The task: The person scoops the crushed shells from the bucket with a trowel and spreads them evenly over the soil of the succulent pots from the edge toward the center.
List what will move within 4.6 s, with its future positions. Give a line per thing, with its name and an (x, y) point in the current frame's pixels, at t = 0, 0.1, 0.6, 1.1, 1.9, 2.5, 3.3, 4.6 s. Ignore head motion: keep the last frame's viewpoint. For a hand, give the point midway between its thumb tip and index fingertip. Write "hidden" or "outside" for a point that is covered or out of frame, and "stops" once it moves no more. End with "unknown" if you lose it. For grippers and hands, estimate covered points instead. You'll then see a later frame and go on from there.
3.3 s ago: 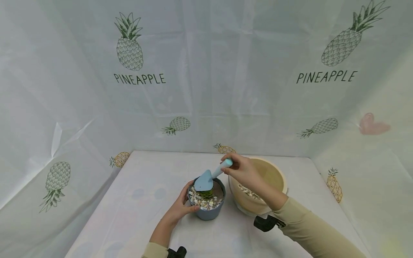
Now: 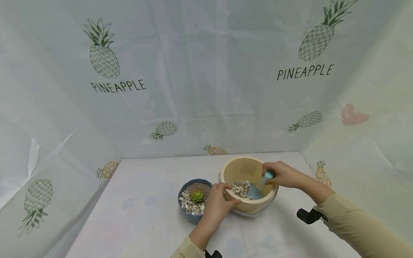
light blue trowel: (260, 186) (260, 186) (257, 188) (255, 179) (251, 186) (252, 190) (254, 189) (258, 181)
left hand: (238, 197) (238, 197) (238, 197) (238, 197) (237, 197) (238, 197) (241, 198) (225, 195)
right hand: (267, 183) (267, 183) (263, 183) (269, 178) (266, 189) (264, 188) (267, 183) (280, 176)

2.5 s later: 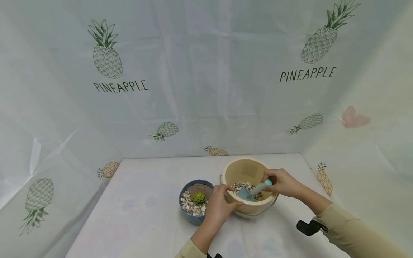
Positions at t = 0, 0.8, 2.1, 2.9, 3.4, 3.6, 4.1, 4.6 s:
light blue trowel: (254, 192) (255, 191) (260, 183) (257, 178) (236, 182) (229, 185) (218, 191) (215, 192)
left hand: (240, 199) (242, 200) (227, 196) (189, 194) (188, 202) stops
right hand: (266, 190) (269, 185) (282, 178) (283, 172) (262, 176) (254, 180) (243, 187) (240, 188)

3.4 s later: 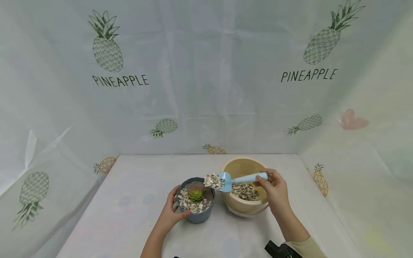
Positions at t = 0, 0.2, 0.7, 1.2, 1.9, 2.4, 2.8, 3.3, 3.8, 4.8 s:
light blue trowel: (236, 181) (228, 183) (217, 189) (214, 191) (215, 191) (214, 193) (212, 193) (207, 194) (200, 193) (194, 182)
left hand: (186, 199) (186, 200) (186, 197) (188, 199) (186, 203) (184, 207) (182, 211) (182, 208) (186, 203) (186, 202)
right hand: (261, 176) (253, 179) (242, 186) (239, 187) (241, 186) (238, 186) (234, 185) (226, 185) (214, 182) (200, 168)

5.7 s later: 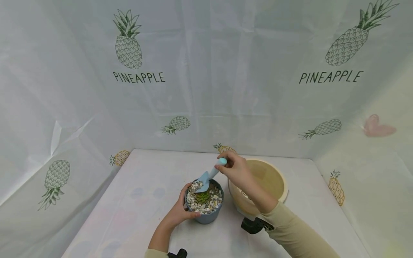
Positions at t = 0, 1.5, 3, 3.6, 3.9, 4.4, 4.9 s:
light blue trowel: (209, 176) (212, 178) (269, 178) (264, 181) (261, 183) (259, 190) (262, 193)
left hand: (196, 199) (196, 199) (246, 194) (249, 196) stops
right hand: (218, 164) (222, 167) (284, 182) (274, 185) (273, 189) (270, 193) (274, 191)

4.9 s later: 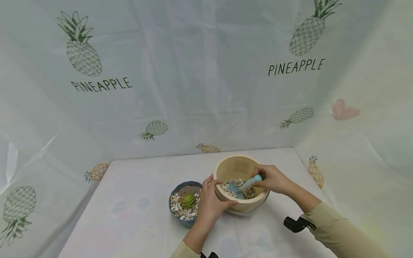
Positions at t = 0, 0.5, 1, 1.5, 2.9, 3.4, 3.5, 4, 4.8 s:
light blue trowel: (243, 188) (247, 187) (249, 185) (251, 182) (227, 175) (216, 178) (214, 178) (212, 180) (210, 190)
left hand: (231, 194) (230, 194) (230, 195) (224, 193) (182, 190) (179, 202) (179, 202) (179, 202) (179, 206)
right hand: (255, 185) (260, 179) (266, 176) (272, 173) (252, 163) (239, 166) (237, 166) (235, 169) (235, 184)

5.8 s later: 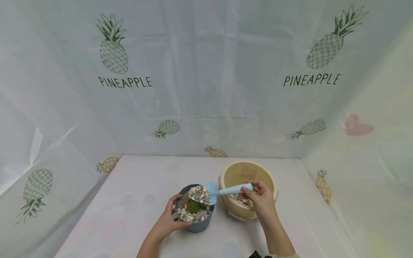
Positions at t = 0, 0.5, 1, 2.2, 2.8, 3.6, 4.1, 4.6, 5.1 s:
light blue trowel: (220, 192) (220, 193) (215, 196) (199, 200) (194, 195) (192, 189) (194, 184) (196, 183) (200, 182)
left hand: (186, 211) (183, 214) (177, 215) (184, 209) stops
right hand: (246, 188) (246, 189) (239, 188) (213, 185) (202, 178) (197, 171) (200, 167) (205, 166) (210, 166)

